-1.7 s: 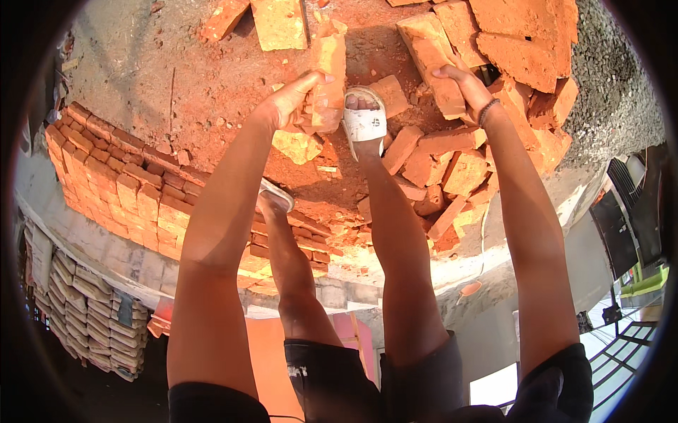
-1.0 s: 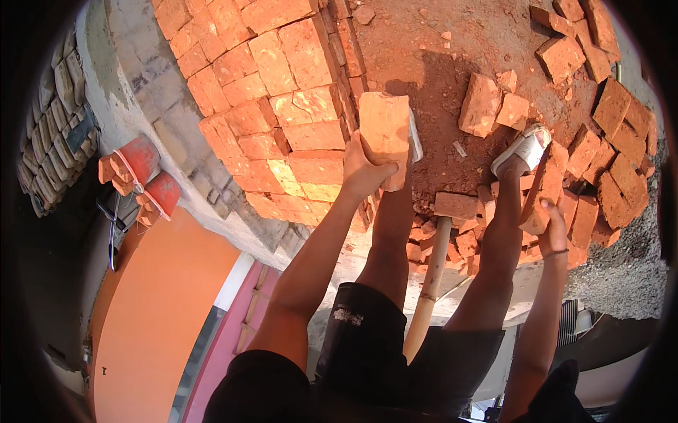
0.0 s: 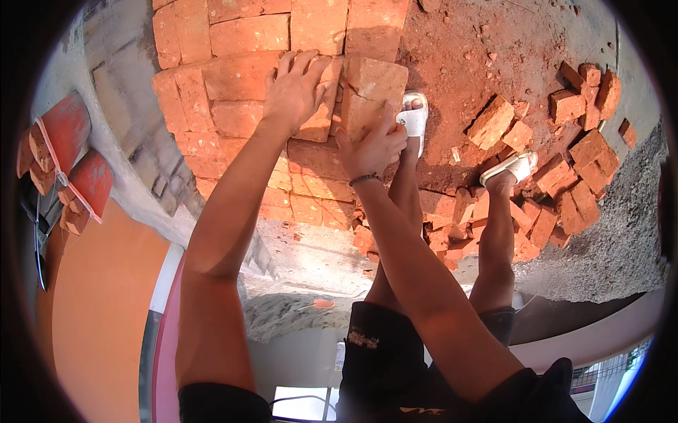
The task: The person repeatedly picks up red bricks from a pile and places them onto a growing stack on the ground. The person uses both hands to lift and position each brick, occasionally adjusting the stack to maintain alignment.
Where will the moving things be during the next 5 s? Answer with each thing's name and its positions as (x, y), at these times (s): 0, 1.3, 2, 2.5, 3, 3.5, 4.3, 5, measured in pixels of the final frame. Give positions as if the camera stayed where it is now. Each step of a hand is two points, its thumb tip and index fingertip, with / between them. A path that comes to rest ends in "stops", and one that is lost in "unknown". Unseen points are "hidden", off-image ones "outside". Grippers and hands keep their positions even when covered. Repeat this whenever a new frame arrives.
red brick: (317, 103) hidden hidden hidden hidden (276, 32) stops
red brick: (371, 98) (347, 17) stops
red brick: hidden hidden (582, 198) (589, 187) (599, 168) outside (180, 48) (173, 51)
red brick: hidden hidden (568, 206) (563, 203) (555, 197) (542, 188) (563, 139) outside
left hand: (320, 82)/(325, 58) (338, 80)/(339, 54) (568, 190)/(579, 178) (579, 210)/(600, 201) (602, 191)/(603, 153) outside (190, 28)/(176, 30) (225, 70)/(200, 85)
right hand: (340, 134)/(389, 104) (460, 144)/(467, 135) (559, 216)/(571, 209) (559, 207)/(574, 201) unknown

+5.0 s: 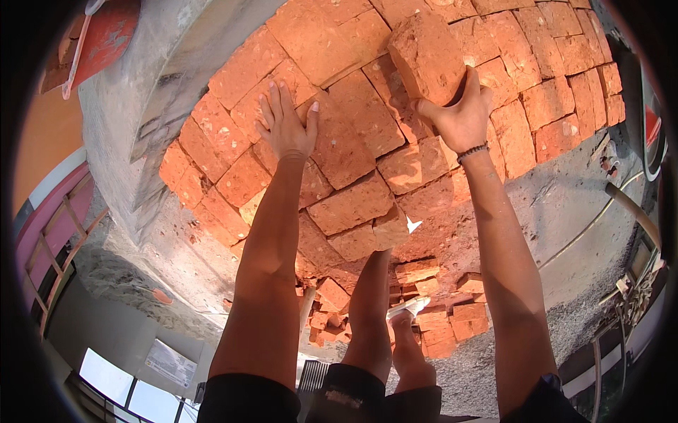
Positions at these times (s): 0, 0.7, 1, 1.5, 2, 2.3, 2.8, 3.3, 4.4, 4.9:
red brick: (429, 58) (383, 16) (383, 18) (362, 24) (379, 32) (351, 13) hidden hidden hidden hidden
red brick: hidden hidden hidden hidden hidden hidden hidden hidden (407, 340) (457, 245)
red brick: hidden hidden hidden hidden hidden hidden hidden (415, 357) hidden (429, 328)
right hand: (418, 108)/(463, 81) (355, 32)/(393, 6) (359, 33)/outside (364, 8)/outside (372, 3)/(376, 1) (359, 24)/(387, 11) (418, 320)/(420, 319) (408, 355)/(397, 360) (403, 359)/(399, 352) (423, 344)/(423, 334)

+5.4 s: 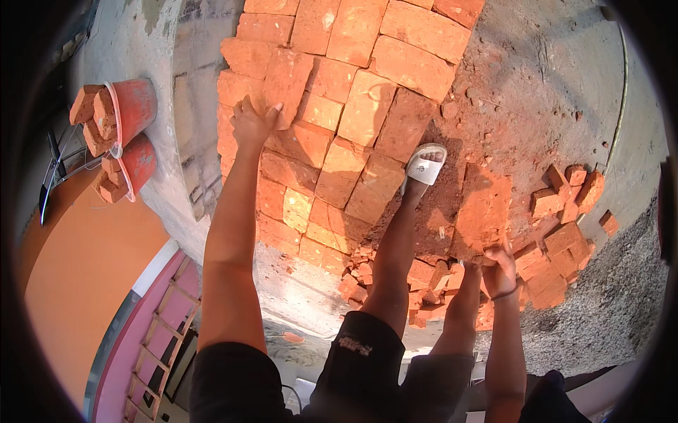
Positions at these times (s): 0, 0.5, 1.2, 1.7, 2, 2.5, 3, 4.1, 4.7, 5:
red brick: (284, 85) (297, 80) (298, 88) (303, 101) stops
red brick: (482, 211) (482, 243) (461, 200) (349, 99) (350, 97) (372, 103) hidden hidden hidden hidden
red brick: hidden hidden hidden hidden hidden hidden hidden hidden (506, 238) (416, 141)
red brick: hidden hidden hidden hidden hidden hidden hidden hidden (518, 285) (491, 231)
left hand: (282, 109)/(242, 98) (309, 96)/(275, 85) (307, 92)/(299, 50) (303, 71)/(299, 49) (322, 80)/(301, 49) (296, 81)/(276, 47) (354, 113)/(341, 114) (559, 252)/(566, 254) (499, 249)/(495, 230) (409, 159)/(398, 136)
right hand: (490, 252)/(492, 226) (486, 274)/(488, 255) (463, 238)/(467, 212) (357, 126)/(378, 108) (330, 111)/(366, 87) (362, 128)/(377, 114) (497, 275)/(498, 276) (539, 280)/(545, 286) (510, 289)/(510, 288) (479, 241)/(486, 233)

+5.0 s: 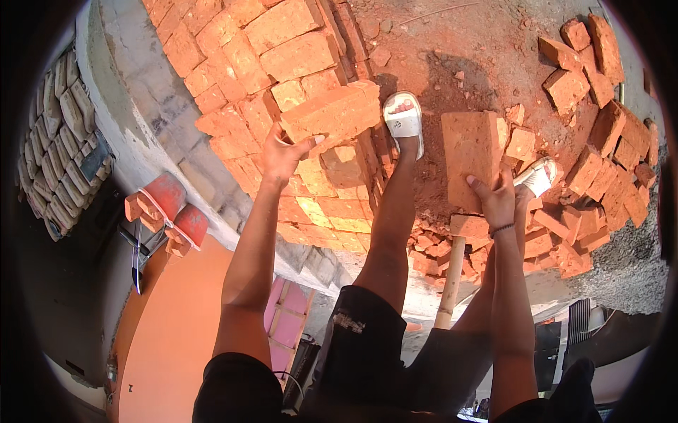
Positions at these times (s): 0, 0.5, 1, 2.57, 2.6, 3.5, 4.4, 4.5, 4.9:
red brick: (331, 114) (283, 93) (297, 90) (315, 80) (313, 82) (274, 106) stops
red brick: (471, 159) (305, 138) (290, 130) (318, 129) stops
left hand: (320, 136)/(305, 123) (277, 91)/(263, 98) (281, 88)/(273, 85) (324, 57)/(312, 52) (333, 65)/(318, 51) (315, 97)/(293, 72) (548, 192)/(554, 174) (549, 223)/(561, 201) (547, 223)/(554, 210)
right hand: (471, 175)/(485, 162) (342, 150)/(335, 122) (312, 133)/(305, 116) (351, 117)/(370, 113) (353, 111)/(371, 106) (337, 117)/(347, 96) (564, 255)/(574, 241) (562, 257)/(570, 239) (556, 259)/(562, 243)

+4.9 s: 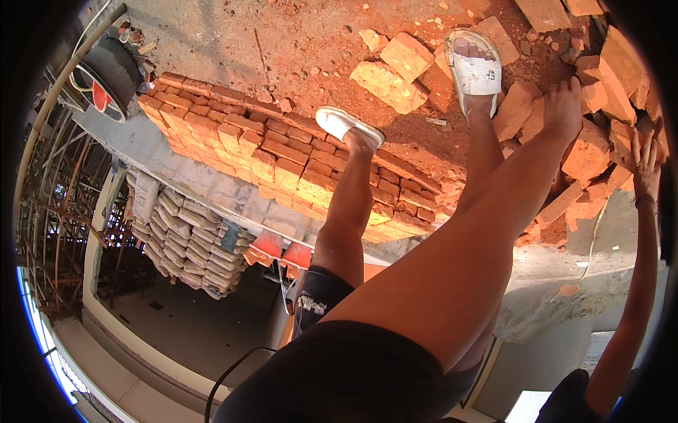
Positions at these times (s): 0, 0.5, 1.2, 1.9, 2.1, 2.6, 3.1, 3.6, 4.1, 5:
red brick: (586, 99) (296, 81) (294, 198) (291, 194) (291, 193) (290, 193) (290, 193) (288, 199) (292, 199) (233, 189)
red brick: (624, 124) (613, 104) (223, 166) (251, 179) (252, 176) (249, 187) stops
left hand: (574, 112)/(569, 84) (313, 87)/(291, 78) (288, 199)/(295, 206) unknown
right hand: (644, 159)/(637, 129) (642, 185)/(659, 154) (234, 162)/(232, 137) (250, 176)/(250, 162) (249, 169)/(251, 163) (244, 176)/(248, 174) (250, 176)/(254, 165) (258, 181)/(256, 171) (319, 210)/(319, 197) (407, 247)/(418, 237)

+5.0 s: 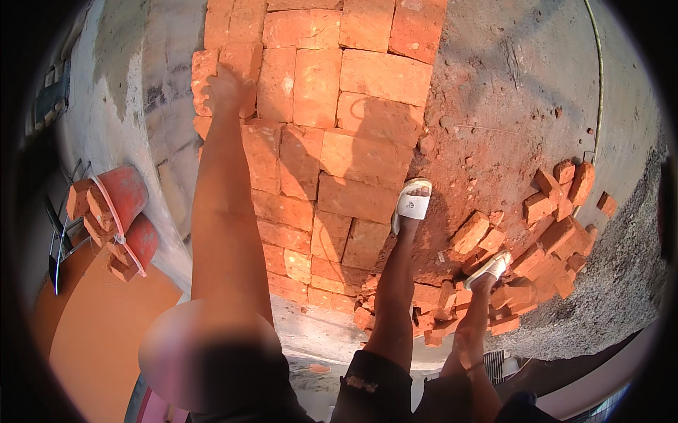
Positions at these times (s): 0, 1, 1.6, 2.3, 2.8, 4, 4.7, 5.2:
red brick: (239, 76) hidden hidden hidden (317, 100) hidden hidden hidden
red brick: hidden hidden (558, 233) (537, 243) (459, 268) (290, 107) (292, 101) (292, 101)
red brick: hidden hidden (529, 299) (545, 262) (515, 283) (403, 22) (308, 42) (304, 34)
left hand: (249, 86)/(223, 64) (440, 161)/(439, 145) (555, 239)/(549, 216) (537, 249)/(533, 237) (459, 289)/(450, 260) (336, 97)/(322, 81) (480, 216)/(462, 220) (485, 210)/(483, 210)
right hand: (456, 337)/(460, 333) (456, 335)/(456, 334) (522, 286)/(529, 285) (542, 268)/(548, 270) (514, 294)/(520, 294) (415, 24)/(415, 13) (314, 44)/(312, 24) (324, 26)/(318, 14)

